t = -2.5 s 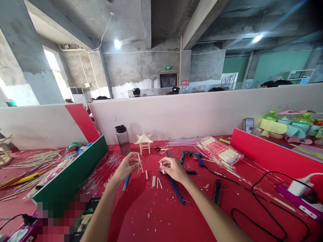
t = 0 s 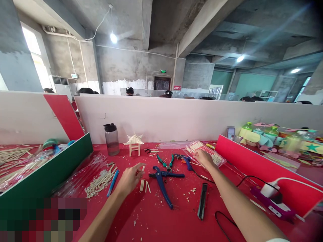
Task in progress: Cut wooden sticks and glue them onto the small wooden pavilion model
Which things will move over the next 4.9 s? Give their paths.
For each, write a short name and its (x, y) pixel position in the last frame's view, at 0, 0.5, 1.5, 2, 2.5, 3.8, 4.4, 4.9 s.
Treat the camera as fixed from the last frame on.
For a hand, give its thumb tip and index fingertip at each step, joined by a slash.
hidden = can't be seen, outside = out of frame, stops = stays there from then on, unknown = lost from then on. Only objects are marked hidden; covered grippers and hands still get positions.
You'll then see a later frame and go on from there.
long wooden chopstick: hidden hidden hidden hidden hidden hidden (185, 134) (155, 169)
long wooden chopstick: hidden hidden hidden hidden hidden hidden (184, 134) (154, 169)
clear chopstick wrapper with red print: hidden hidden hidden hidden hidden hidden (185, 136) (155, 170)
clear chopstick wrapper with red print: (143, 169) (143, 167) (140, 161) (90, 160) hidden hidden hidden hidden
left hand: (143, 171)/(146, 165) (145, 171)/(146, 165) (142, 162)/(140, 165) (90, 169)/(90, 168) (124, 158)/(121, 160) (144, 169)/(146, 165) (140, 169)/(141, 166) (136, 186)/(137, 184)
right hand: (195, 156)/(195, 156) (186, 149)/(187, 150) (142, 167)/(143, 171) (147, 163)/(147, 166) (151, 161)/(150, 163) (193, 153)/(194, 154) (184, 133)/(183, 134) (149, 160)/(152, 163)

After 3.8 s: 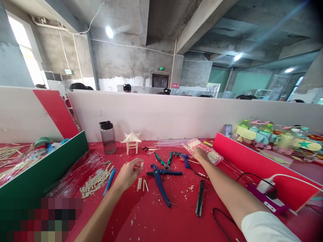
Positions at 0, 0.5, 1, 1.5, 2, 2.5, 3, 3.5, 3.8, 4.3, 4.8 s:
long wooden chopstick: hidden (183, 132) (152, 167) (153, 164) (147, 168) (146, 163) (138, 162) (140, 176) (149, 171) (148, 171) (149, 169)
long wooden chopstick: hidden (182, 132) (152, 167) (152, 164) (146, 167) (145, 163) (137, 162) (138, 176) (147, 172) (146, 171) (147, 169)
clear chopstick wrapper with red print: hidden (183, 134) (152, 169) (152, 165) (148, 172) (149, 174) (151, 178) (148, 161) (142, 157) (135, 157) (95, 151)
left hand: (141, 168)/(144, 164) (137, 168)/(139, 165) (133, 185)/(134, 183) unknown
right hand: (191, 151)/(192, 151) (182, 130)/(181, 132) (147, 159)/(150, 162) (150, 163)/(151, 165) (149, 180)/(152, 181) (150, 183)/(153, 184) (152, 185)/(156, 187) (151, 172)/(150, 177) (141, 170)/(141, 176) (140, 171)/(142, 178) (144, 168)/(141, 172)

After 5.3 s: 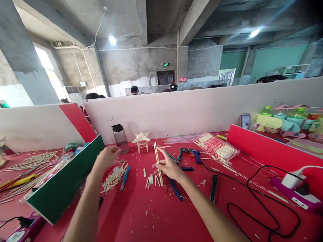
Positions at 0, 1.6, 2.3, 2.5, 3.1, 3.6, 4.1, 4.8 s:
long wooden chopstick: (159, 163) (159, 157) (159, 155) (159, 154) (151, 157) (168, 156) (169, 151) (169, 146)
long wooden chopstick: (157, 164) (126, 180) stops
short wooden stick piece: hidden hidden hidden hidden (146, 173) (153, 170) (163, 166) (163, 165)
left hand: (121, 152)/(120, 153) (148, 180)/(151, 171) (146, 183)/(147, 178) (147, 180)/(149, 179) (145, 177)/(149, 171) (161, 173)/(163, 157) (162, 168)/(164, 164) (165, 166)/(165, 168)
right hand: (155, 165)/(157, 149) (157, 163)/(158, 161) (156, 161)/(159, 161) (158, 161)/(159, 161) (159, 164)/(158, 168) (162, 156)/(161, 154) (161, 156)/(160, 153) (160, 156)/(158, 153)

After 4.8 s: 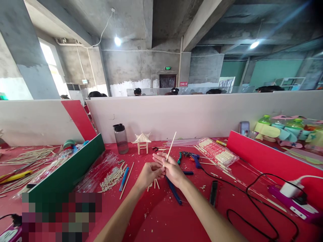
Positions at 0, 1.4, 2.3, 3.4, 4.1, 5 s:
large blue cutting pliers: (171, 186) (171, 186) (171, 186) (178, 186) (170, 174) (170, 174)
blue marker pen: (124, 179) (124, 179) (124, 179) (124, 179) (124, 179) (137, 167)
long wooden chopstick: (171, 148) (164, 152) (161, 151) (134, 141) (142, 146) (135, 138)
long wooden chopstick: (127, 181) (127, 181) (127, 181) (127, 181) (127, 181) (119, 191)
short wooden stick piece: (164, 167) (159, 167) (157, 164) (133, 154) (139, 158) (134, 151)
left hand: (166, 168)/(166, 170) (163, 168)/(158, 168) (161, 167)/(158, 169) (137, 156)/(135, 157) (142, 161)/(139, 162) (137, 153)/(136, 154)
right hand: (161, 158)/(160, 155) (159, 162)/(160, 162) (158, 163)/(158, 162) (174, 179)/(170, 167) (145, 183)/(142, 183) (129, 185)/(126, 187)

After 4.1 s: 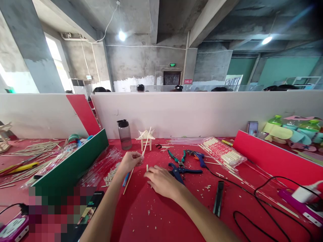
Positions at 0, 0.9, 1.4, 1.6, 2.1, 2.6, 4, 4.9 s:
blue marker pen: (126, 179) (142, 164) (156, 161) (155, 163) (160, 161) (166, 159) (166, 164) (169, 162)
long wooden chopstick: (146, 143) (139, 134) (147, 141) (148, 142) (149, 143) (154, 144) (160, 146) (160, 144)
long wooden chopstick: (128, 182) (123, 186) (132, 175) stops
short wooden stick piece: (143, 155) (138, 147) (143, 155) (144, 155) (146, 155) (151, 157) (155, 160) (156, 157)
left hand: (145, 158)/(143, 159) (141, 150)/(140, 151) (146, 156)/(144, 159) (146, 157)/(145, 159) (149, 157)/(147, 159) (153, 160)/(150, 162) (159, 161)/(156, 164) (159, 161)/(157, 163)
right hand: (149, 181)/(146, 179) (132, 181)/(129, 183) (156, 163)/(157, 162) (153, 165)/(155, 163) (168, 166)/(158, 150) (163, 160)/(165, 156) (160, 163)/(159, 163) (160, 161)/(160, 161)

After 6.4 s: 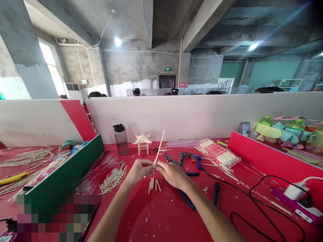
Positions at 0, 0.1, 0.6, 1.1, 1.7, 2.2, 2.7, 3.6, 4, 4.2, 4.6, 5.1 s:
large blue cutting pliers: (182, 193) (182, 193) (182, 193) (182, 193) (182, 193) (182, 193) (182, 193) (182, 193) (177, 182) (178, 182) (176, 172) (170, 174)
blue marker pen: (160, 164) (160, 163) (160, 161) (157, 161) (154, 161) stops
long wooden chopstick: (159, 147) (158, 147) (152, 146) (153, 148) (161, 153) (160, 153) (162, 152) (155, 147) (156, 149) (156, 150) (154, 148) (157, 151)
left hand: (158, 167)/(157, 168) (156, 165)/(155, 167) (152, 162)/(150, 164) (154, 164)/(152, 166) (158, 165)/(158, 169) (160, 169)/(158, 171) (162, 167)/(158, 169) (156, 164)/(152, 167) (157, 165)/(152, 168) (157, 166)/(153, 169) (155, 164)/(151, 168) (156, 167)/(152, 170)
right hand: (158, 168)/(157, 170) (159, 165)/(159, 167) (162, 162)/(160, 163) (152, 159)/(150, 161) (156, 163)/(157, 162) (155, 165)/(156, 163) (156, 163)/(156, 163) (166, 168)/(165, 165) (176, 192)/(179, 169) (176, 192)/(178, 171) (171, 172)/(172, 171) (163, 169)/(165, 176)

